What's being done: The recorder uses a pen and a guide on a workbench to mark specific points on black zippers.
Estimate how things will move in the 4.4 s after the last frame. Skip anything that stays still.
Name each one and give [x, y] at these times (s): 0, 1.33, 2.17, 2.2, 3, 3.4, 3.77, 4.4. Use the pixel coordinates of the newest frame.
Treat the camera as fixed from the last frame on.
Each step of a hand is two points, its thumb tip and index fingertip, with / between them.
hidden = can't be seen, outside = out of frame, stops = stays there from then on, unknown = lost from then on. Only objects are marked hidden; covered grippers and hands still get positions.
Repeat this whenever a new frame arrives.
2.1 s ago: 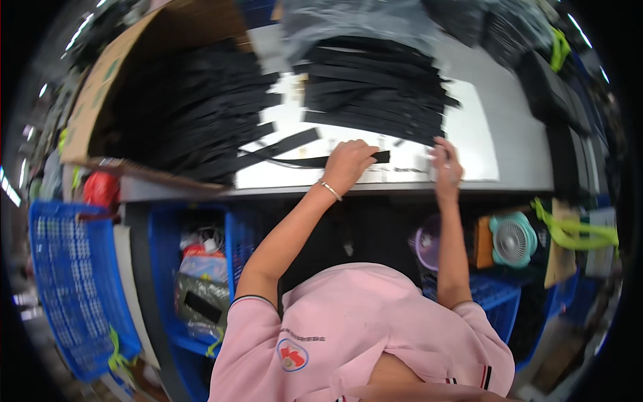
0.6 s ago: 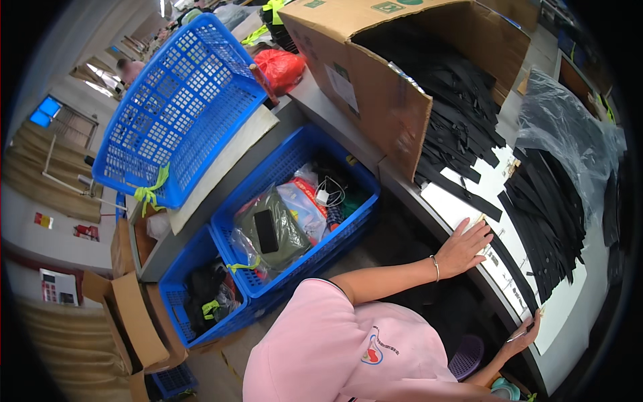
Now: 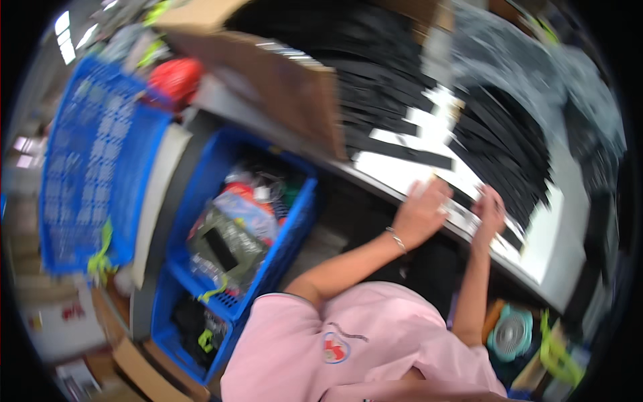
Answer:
pen with black grip: hidden [476, 198] [463, 213] [462, 213] [492, 234] [504, 240] [502, 222] [500, 224]
left hand: [444, 217]/[447, 193] [439, 214]/[444, 191] [447, 215]/[447, 190] [446, 214]/[446, 189] [482, 224]/[486, 212] [478, 218]/[481, 216] stops
right hand: [485, 192]/[482, 186] [462, 186]/[460, 190] [458, 193]/[461, 187] [458, 195]/[461, 189] [487, 220]/[493, 213] [492, 218]/[494, 211] [490, 211]/[489, 213] [489, 213]/[487, 215]

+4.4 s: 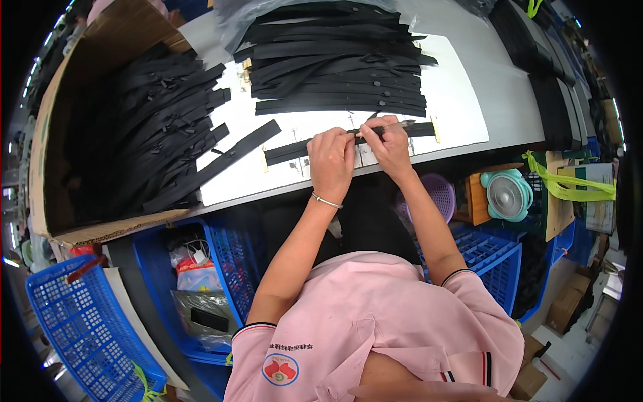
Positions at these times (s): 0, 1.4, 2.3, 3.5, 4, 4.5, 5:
pen with black grip: [386, 128] [429, 121] [438, 116] hidden [403, 109] [406, 110] [421, 114]
black zipper: [215, 168] [215, 168] [215, 168] [215, 168] [215, 168] [219, 162] [284, 146]
left hand: [352, 142]/[351, 138] [398, 137]/[398, 133] [405, 135]/[403, 130] outside [312, 316]/[318, 317] [269, 134]/[264, 132] [356, 126]/[353, 128]
right hand: [363, 128]/[365, 131] [410, 117]/[409, 121] [425, 116]/[422, 121] [389, 90]/[398, 77] [388, 95]/[400, 84] [387, 99]/[396, 84] [402, 98]/[402, 89]

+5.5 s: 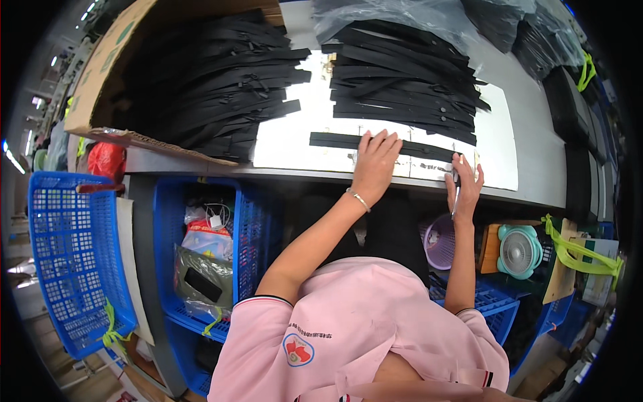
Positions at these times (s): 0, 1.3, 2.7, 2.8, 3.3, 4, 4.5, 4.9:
pen with black grip: [456, 191] [397, 131] [385, 136] [388, 145] [409, 158] [440, 166] [444, 147] [438, 146]
black zipper: [382, 145] [407, 149] stops
left hand: [394, 157]/[398, 143] [356, 166]/[351, 142] [353, 166]/[349, 141] [358, 166]/[353, 143] [363, 162]/[354, 140] [415, 156]/[413, 149] [403, 154]/[403, 150] [403, 154]/[403, 150]
right hand: [449, 175]/[456, 162] [369, 135]/[369, 135] [362, 142]/[365, 144] [369, 143]/[371, 146] [397, 142]/[396, 136] [426, 150]/[427, 144] [420, 141]/[420, 140] [415, 140]/[418, 148]

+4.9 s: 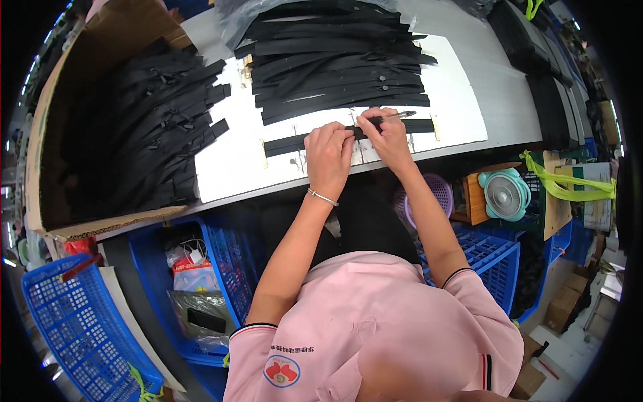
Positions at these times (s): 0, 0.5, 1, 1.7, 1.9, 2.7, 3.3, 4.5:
pen with black grip: [387, 118] [383, 122] [400, 122] [427, 116] [426, 117] [432, 121] [435, 130] [439, 118]
pile of black zippers: [339, 62] [339, 62] [339, 62] [339, 62] [339, 62] [339, 62] [329, 38] [325, 18]
left hand: [351, 139]/[349, 134] [350, 139]/[349, 135] [348, 140]/[347, 136] [396, 130]/[396, 125] [397, 131]/[396, 126] [395, 134]/[396, 119] [366, 52]/[354, 22] [175, 99]/[161, 104]
right hand: [360, 120]/[366, 127] [359, 126]/[366, 131] [373, 126]/[374, 129] [407, 112]/[406, 116] [405, 114]/[406, 117] [409, 122]/[409, 127] [412, 124]/[411, 131] [415, 114]/[413, 121]

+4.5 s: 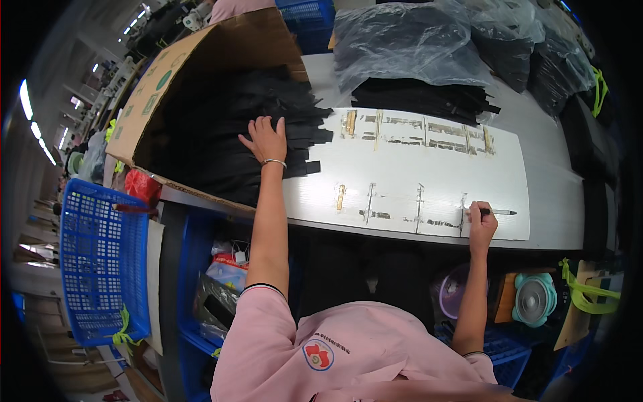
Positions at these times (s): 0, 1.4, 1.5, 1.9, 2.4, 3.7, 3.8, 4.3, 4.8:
pen with black grip: [492, 211] [494, 209] [494, 209] [448, 246] [477, 251] [403, 193] [402, 193] [402, 194] [425, 198]
black zipper: hidden [293, 148] [316, 160] [389, 202] [415, 203] stops
left hand: [281, 121]/[268, 119] [332, 138]/[334, 137] [362, 154]/[364, 155] [436, 208]/[437, 203] [395, 210]/[398, 199] [375, 224]/[366, 200] stops
right hand: [473, 204]/[470, 209] [475, 200]/[472, 204] [476, 200]/[473, 200] [447, 220]/[449, 210] [474, 229]/[479, 216] [380, 191]/[382, 193] [379, 191]/[382, 194] [379, 195]/[381, 201] [402, 196]/[398, 201]

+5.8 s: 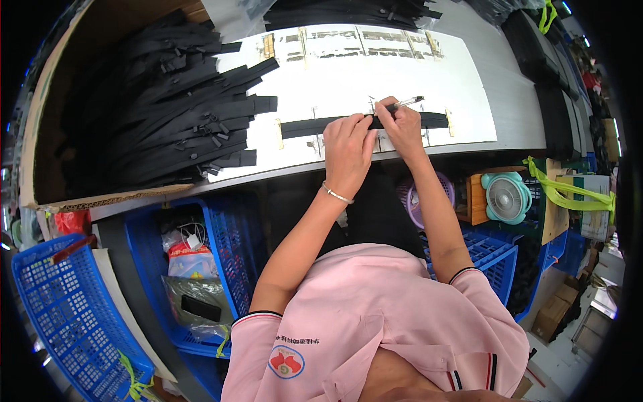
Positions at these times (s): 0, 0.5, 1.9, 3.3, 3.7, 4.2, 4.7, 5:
pen with black grip: [399, 105] [392, 108] [444, 112] [464, 119] [467, 121] [456, 128] [440, 158] [454, 155]
black zipper: hidden hidden hidden hidden hidden [302, 126] [355, 119] [366, 122]
left hand: [371, 135]/[366, 119] [367, 128]/[367, 124] [411, 125]/[412, 119] [237, 135]/[238, 119] [227, 128]/[227, 121] [343, 122]/[345, 116] [365, 126]/[366, 110] [328, 146]/[319, 124]
right hand: [377, 105]/[379, 110] [374, 113]/[378, 119] [423, 110]/[421, 116] [443, 111]/[438, 113] [448, 112]/[442, 114] [437, 109]/[435, 100] [429, 137]/[433, 121] [445, 134]/[445, 122]

